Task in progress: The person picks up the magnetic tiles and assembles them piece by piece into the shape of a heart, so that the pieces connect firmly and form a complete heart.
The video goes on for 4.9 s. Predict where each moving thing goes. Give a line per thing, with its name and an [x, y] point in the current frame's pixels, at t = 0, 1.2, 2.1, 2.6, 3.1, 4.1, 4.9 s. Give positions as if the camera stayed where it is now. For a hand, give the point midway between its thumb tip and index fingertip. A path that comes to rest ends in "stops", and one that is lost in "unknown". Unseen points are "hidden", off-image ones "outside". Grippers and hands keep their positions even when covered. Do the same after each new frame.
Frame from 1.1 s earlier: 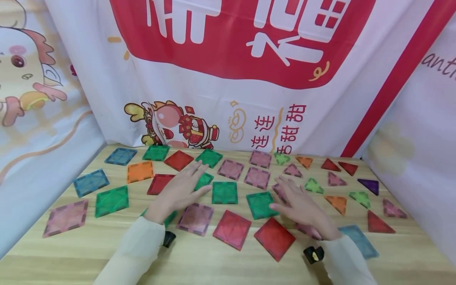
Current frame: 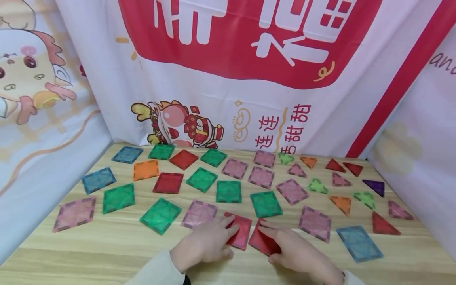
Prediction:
red square magnetic tile: [266, 238] [264, 236] [261, 231] stops
left hand: [236, 240] [234, 238] [233, 210] [227, 209] [201, 221] [201, 222] [200, 218]
right hand: [258, 242] [252, 222] [250, 216] [250, 217] [251, 216] [239, 217] [228, 222]

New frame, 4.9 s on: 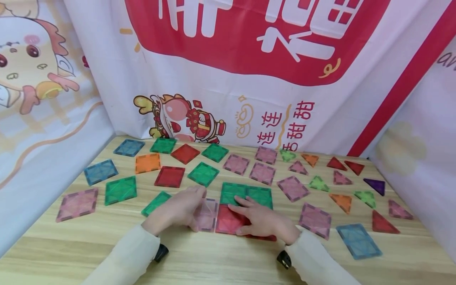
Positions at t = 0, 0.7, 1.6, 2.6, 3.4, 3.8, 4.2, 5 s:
pink square magnetic tile: [205, 215] [213, 186] [260, 176] stops
green square magnetic tile: [203, 174] [203, 174] [203, 174] [209, 175] [225, 168] [239, 174] stops
left hand: [201, 212] [209, 183] [256, 174] [204, 175] [221, 163] [233, 169] [230, 172] [227, 167]

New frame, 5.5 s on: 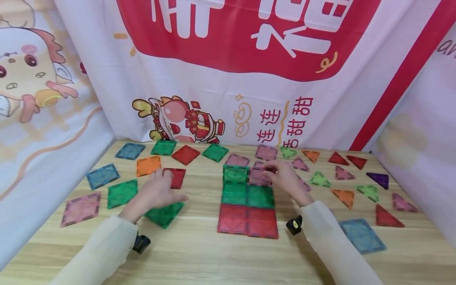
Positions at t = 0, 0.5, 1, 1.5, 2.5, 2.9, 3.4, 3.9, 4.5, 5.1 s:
green square magnetic tile: [165, 212] [168, 214] [193, 197] [221, 183] stops
red square magnetic tile: [173, 178] [173, 178] [173, 178] [173, 178] [174, 178] [175, 181] [193, 195] [215, 209] [232, 229] [238, 231]
left hand: [177, 185] [170, 207] [195, 192] [219, 176] [176, 177] [179, 179] [197, 189] [216, 204] [216, 209] [238, 231]

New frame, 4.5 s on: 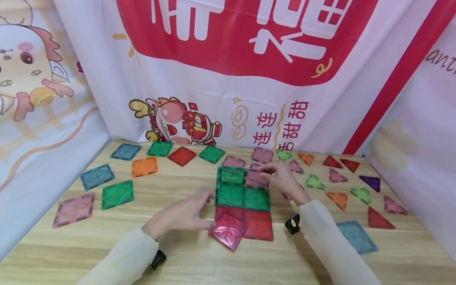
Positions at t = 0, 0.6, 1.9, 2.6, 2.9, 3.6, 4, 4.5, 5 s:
red square magnetic tile: [230, 215] [230, 215] [230, 215] [230, 215] [230, 215] [214, 205] [214, 194] stops
red square magnetic tile: [258, 225] [258, 225] [258, 225] [258, 225] [258, 225] [230, 226] [215, 219] [209, 215] [209, 215]
green square magnetic tile: [257, 199] [257, 199] [257, 199] [257, 199] [257, 199] [251, 209] [243, 216] [238, 218] [238, 218]
pink square magnetic tile: [257, 179] [258, 179] [257, 179] [257, 179] [258, 179] [261, 192] [259, 207] [255, 210] [255, 210]
green square magnetic tile: [233, 176] [233, 176] [233, 176] [233, 176] [233, 176] [244, 174] [253, 181] stops
green square magnetic tile: [218, 186] [218, 186] [218, 186] [218, 186] [218, 186] [227, 173] [237, 174] stops
red square magnetic tile: [228, 230] [234, 232] [215, 211] [215, 209] [214, 209] [206, 186] [212, 175] [216, 172] [216, 172]
left hand: [212, 210] [234, 232] [219, 207] [217, 201] [217, 202] [198, 186] [203, 172] [200, 166] [138, 183]
right hand: [254, 172] [255, 171] [255, 171] [254, 172] [256, 175] [260, 194] [255, 205] [249, 213] [250, 212]

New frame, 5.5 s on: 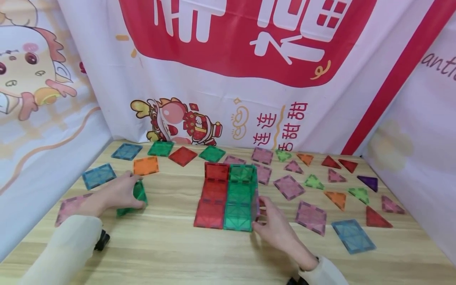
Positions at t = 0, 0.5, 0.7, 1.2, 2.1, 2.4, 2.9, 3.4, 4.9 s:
green square magnetic tile: [134, 198] [195, 176] [204, 180] stops
pink square magnetic tile: [73, 208] [73, 208] [73, 208] [73, 208] [80, 208] [82, 206] [104, 206] [173, 199] [198, 204]
left hand: [144, 191] [193, 169] [202, 171] [200, 172] [94, 200] [93, 202] [115, 199] [174, 192] [197, 197]
right hand: [250, 210] [249, 210] [249, 210] [250, 209] [250, 209] [250, 209] [250, 210] [250, 210] [251, 162]

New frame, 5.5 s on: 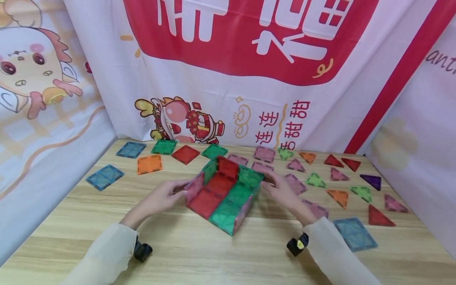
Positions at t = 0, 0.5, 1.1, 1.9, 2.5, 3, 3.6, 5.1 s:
red square magnetic tile: [220, 185] [233, 190] [239, 193] stops
red square magnetic tile: [205, 203] [209, 196] [213, 192] stops
green square magnetic tile: [225, 216] [213, 213] [212, 208] stops
green square magnetic tile: [239, 196] [240, 206] [240, 210] stops
pink square magnetic tile: [242, 216] [221, 226] [212, 223] stops
green square magnetic tile: [254, 192] [251, 217] [246, 224] [246, 224] [246, 224] stops
green square magnetic tile: [250, 177] [258, 196] [258, 202] stops
red square magnetic tile: [228, 168] [246, 177] [253, 181] stops
green square magnetic tile: [210, 170] [230, 171] [240, 173] stops
pink square magnetic tile: [195, 188] [206, 177] [215, 173] stops
orange square magnetic tile: hidden hidden hidden [153, 163] [177, 176] [199, 184] stops
blue square magnetic tile: [105, 177] [105, 177] [105, 177] [105, 177] [105, 177] [105, 177] [105, 177] [174, 189]
left hand: [189, 186] [195, 173] [195, 165] [156, 163] [179, 169] [199, 178] [156, 167] [172, 185]
right hand: [256, 176] [261, 197] [257, 201] [258, 200] [257, 201] [256, 203] [254, 205] [253, 205]

